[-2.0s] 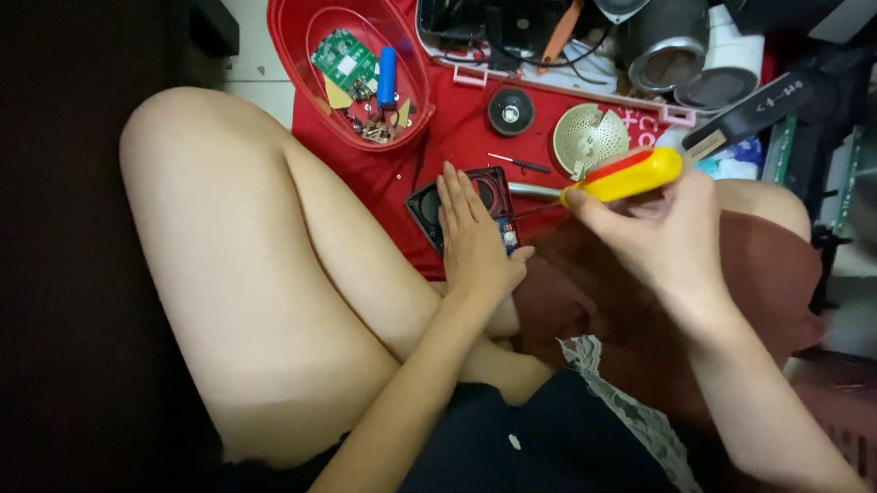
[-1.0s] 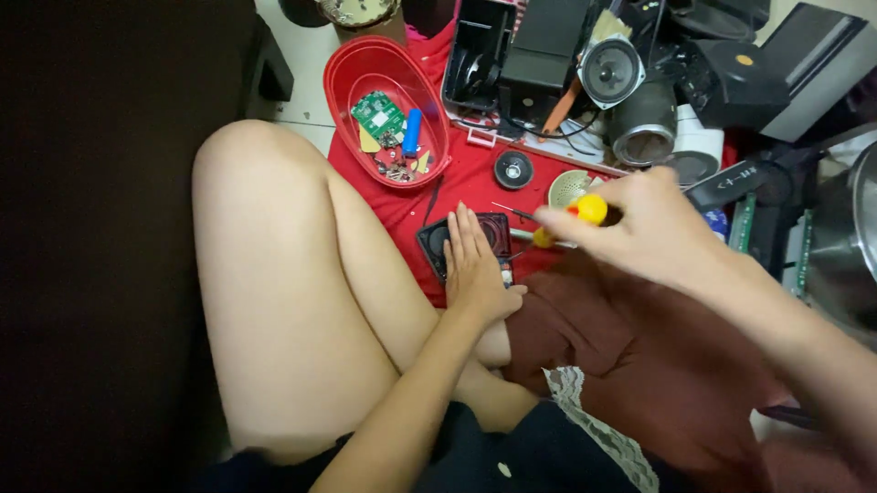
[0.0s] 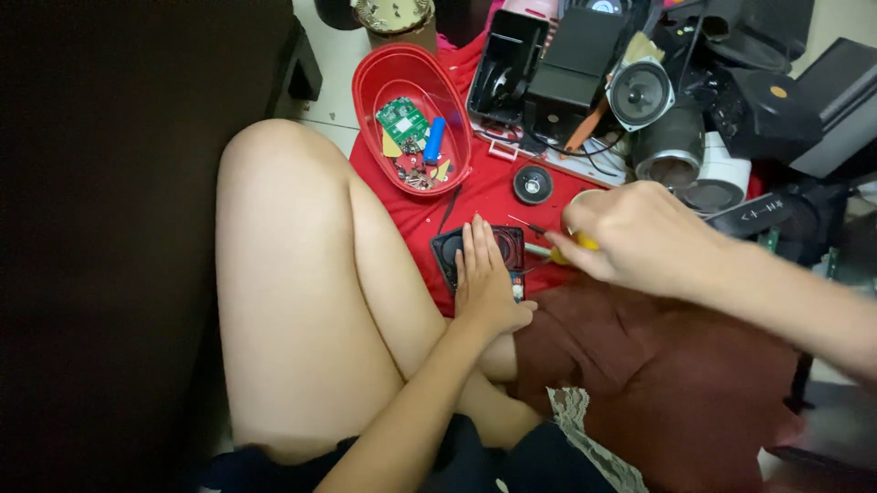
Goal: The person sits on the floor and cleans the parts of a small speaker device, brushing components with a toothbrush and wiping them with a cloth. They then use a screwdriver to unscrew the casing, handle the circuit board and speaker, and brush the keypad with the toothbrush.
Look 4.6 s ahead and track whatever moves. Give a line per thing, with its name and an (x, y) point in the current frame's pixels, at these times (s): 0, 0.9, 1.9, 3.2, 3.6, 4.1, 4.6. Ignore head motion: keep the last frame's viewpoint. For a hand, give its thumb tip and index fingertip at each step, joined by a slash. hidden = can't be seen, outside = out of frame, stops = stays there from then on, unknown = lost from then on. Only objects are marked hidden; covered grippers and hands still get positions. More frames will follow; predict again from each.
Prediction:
yellow and red screwdriver: (569, 249) (576, 249) (586, 249) (591, 251) (598, 250) (611, 253) (612, 256)
left hand: (532, 311)/(484, 224) (530, 305)/(486, 222) (531, 298)/(486, 221) (590, 270)/(594, 241) (609, 269)/(612, 236) (607, 273)/(614, 246) (607, 271)/(617, 243)
right hand: (558, 241)/(589, 229) (578, 264)/(607, 243) (588, 234)/(615, 232) (605, 259)/(582, 231) (610, 262)/(607, 236) (625, 267)/(622, 229) (627, 272)/(625, 254)

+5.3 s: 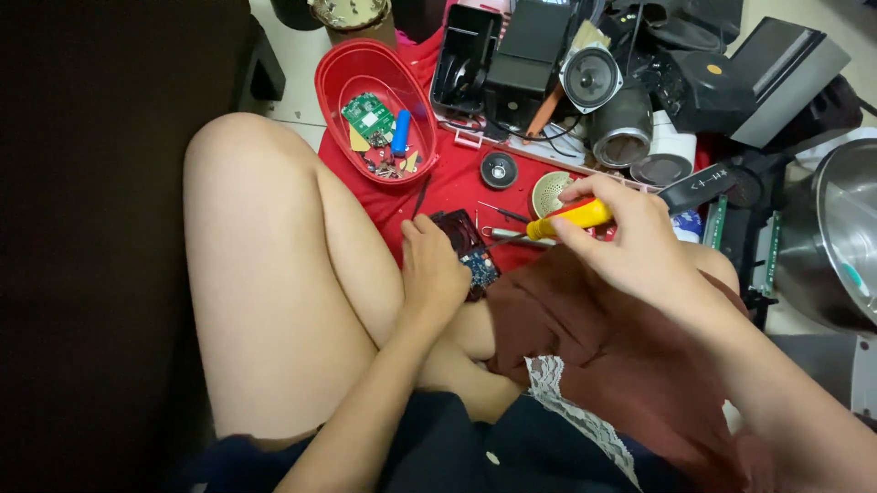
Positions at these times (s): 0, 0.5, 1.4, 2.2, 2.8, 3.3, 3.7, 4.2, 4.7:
yellow and red screwdriver: (552, 225) (558, 209) (561, 215) (581, 239) (573, 229) (618, 256) (636, 274) (631, 275) (639, 277)
dark red speaker casing with blue circuit board: (467, 252) (465, 254) (465, 254) (466, 257) (466, 256) (487, 254) (531, 255) (533, 250) (512, 231)
left hand: (453, 263)/(429, 228) (454, 252)/(432, 248) (450, 251)/(432, 250) (446, 263)/(428, 247) (448, 262)/(428, 246) (443, 233)/(441, 216) (481, 240)/(480, 237) (481, 239)/(481, 225) (486, 248)/(489, 227)
right hand: (559, 229)/(563, 200) (555, 209)/(560, 182) (569, 231)/(562, 195) (590, 256)/(597, 223) (590, 233)/(589, 213) (651, 272)/(656, 253) (665, 298)/(675, 277) (659, 298)/(672, 277) (657, 290)/(677, 277)

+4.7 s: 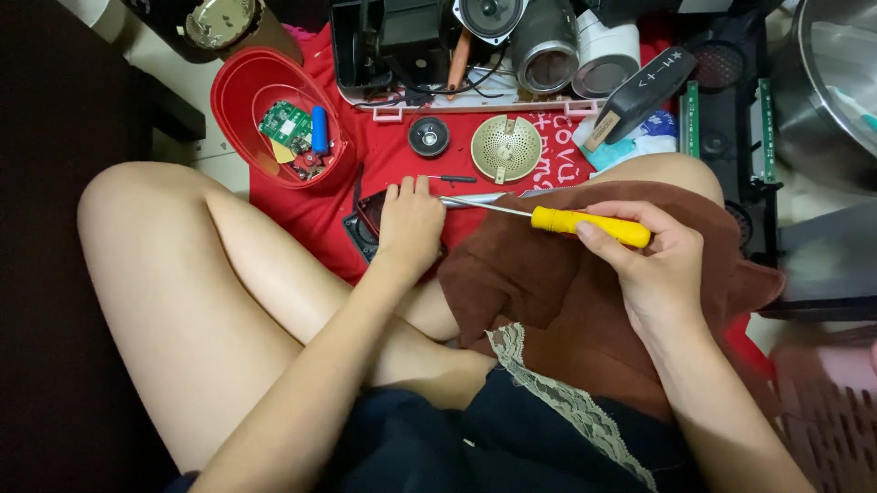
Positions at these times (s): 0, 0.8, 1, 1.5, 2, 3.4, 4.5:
yellow and red screwdriver: (552, 219) (561, 213) (567, 207) (562, 208) (565, 205) (626, 188) (454, 217)
dark red speaker casing with blue circuit board: (391, 219) (400, 230) (400, 230) (400, 230) (400, 230) (399, 223) (378, 232)
left hand: (432, 232)/(428, 210) (395, 216)/(397, 199) (401, 207)/(400, 203) (408, 221)/(405, 194) (414, 225)/(410, 192) (376, 235)/(358, 227) (432, 269)/(362, 197)
right hand: (571, 227)/(593, 206) (586, 221)/(606, 200) (610, 226)/(612, 201) (604, 223)/(608, 201) (608, 224)/(609, 202) (671, 202)/(685, 193) (459, 195)/(487, 176)

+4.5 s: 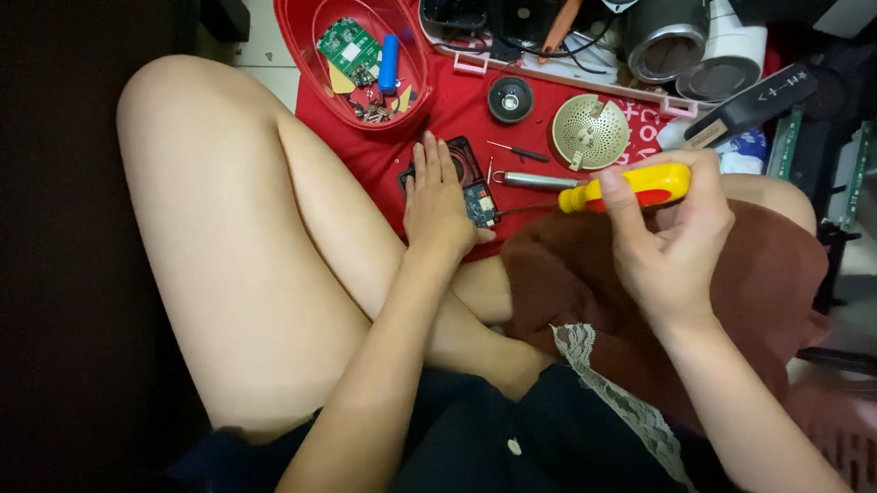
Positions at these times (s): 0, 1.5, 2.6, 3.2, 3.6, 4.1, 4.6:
yellow and red screwdriver: (592, 196) (548, 198) (539, 184) (543, 188) (548, 183) (556, 192) (551, 194)
left hand: (488, 238)/(437, 142) (460, 216)/(447, 149) (475, 229)/(447, 146) (464, 228)/(452, 161) (555, 227)/(555, 177) (561, 218)/(559, 184) (553, 213)/(560, 179)
right hand: (610, 174)/(652, 161) (539, 209)/(562, 198) (554, 194)/(546, 164) (562, 190)/(527, 159) (559, 192)/(533, 156) (567, 198)/(571, 176) (564, 207)/(556, 178)

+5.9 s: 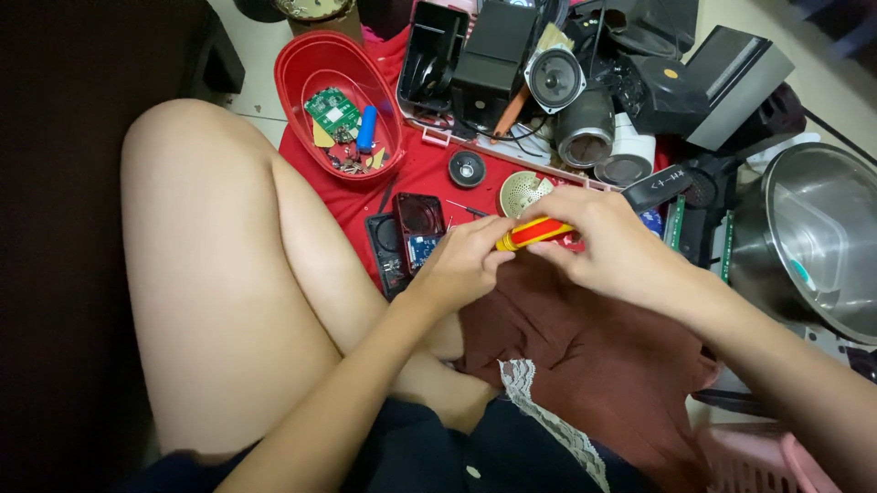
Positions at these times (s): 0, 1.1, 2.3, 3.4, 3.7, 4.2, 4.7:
yellow and red screwdriver: (518, 237) (518, 234) (573, 224) (588, 261) (584, 258) (575, 253) (574, 251)
dark red speaker casing with blue circuit board: (421, 231) (421, 231) (421, 231) (441, 214) (445, 217) (445, 210) (451, 216)
left hand: (515, 253)/(522, 224) (511, 263)/(522, 230) (452, 238)/(455, 225) (466, 252)/(460, 248) (467, 252)/(461, 243) (514, 199)/(509, 201) (453, 247)/(436, 212)
right hand: (534, 248)/(526, 223) (532, 218)/(550, 208) (608, 203)/(619, 209) (665, 260)/(678, 270) (669, 259)/(678, 269) (683, 254)/(691, 268) (671, 254)/(683, 266)

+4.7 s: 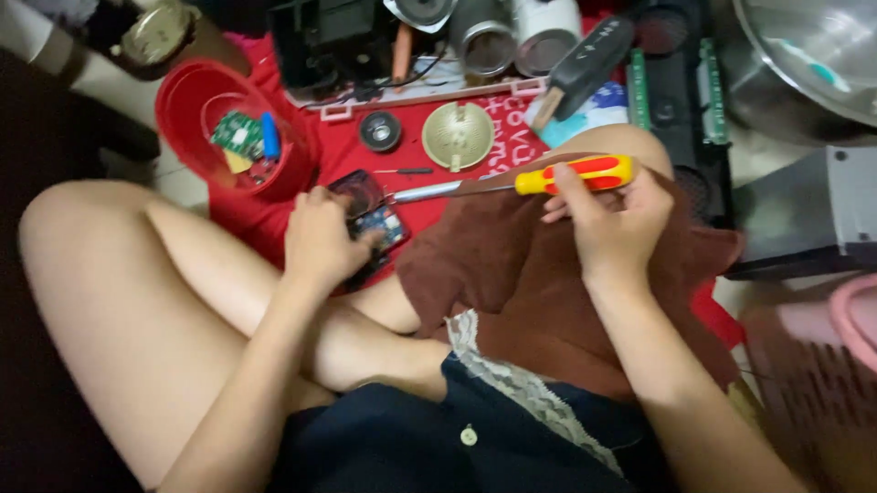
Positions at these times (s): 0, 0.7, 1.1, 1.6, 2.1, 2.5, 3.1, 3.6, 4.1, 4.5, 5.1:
yellow and red screwdriver: (537, 182) (509, 175) (468, 213) (464, 172) stops
dark red speaker casing with blue circuit board: (367, 210) (336, 208) (317, 199) (406, 256) (410, 294) (429, 286) (421, 292) stops
left hand: (376, 240)/(350, 212) (320, 209)/(338, 203) (254, 222)/(307, 202) (371, 235)/(403, 259) (387, 271)/(382, 272) (373, 285)/(369, 293) (334, 256)/(332, 261) (354, 252)/(369, 252) (352, 243)/(366, 249) (351, 255)/(372, 255) (351, 256)/(370, 254)
right hand: (561, 163)/(583, 170) (502, 224)/(524, 190) (434, 279)/(423, 231) (369, 301)/(364, 243) (388, 275)/(414, 260) (433, 258)/(422, 253) (431, 226)/(379, 286) (434, 215)/(363, 281) (434, 226)/(362, 269) stops

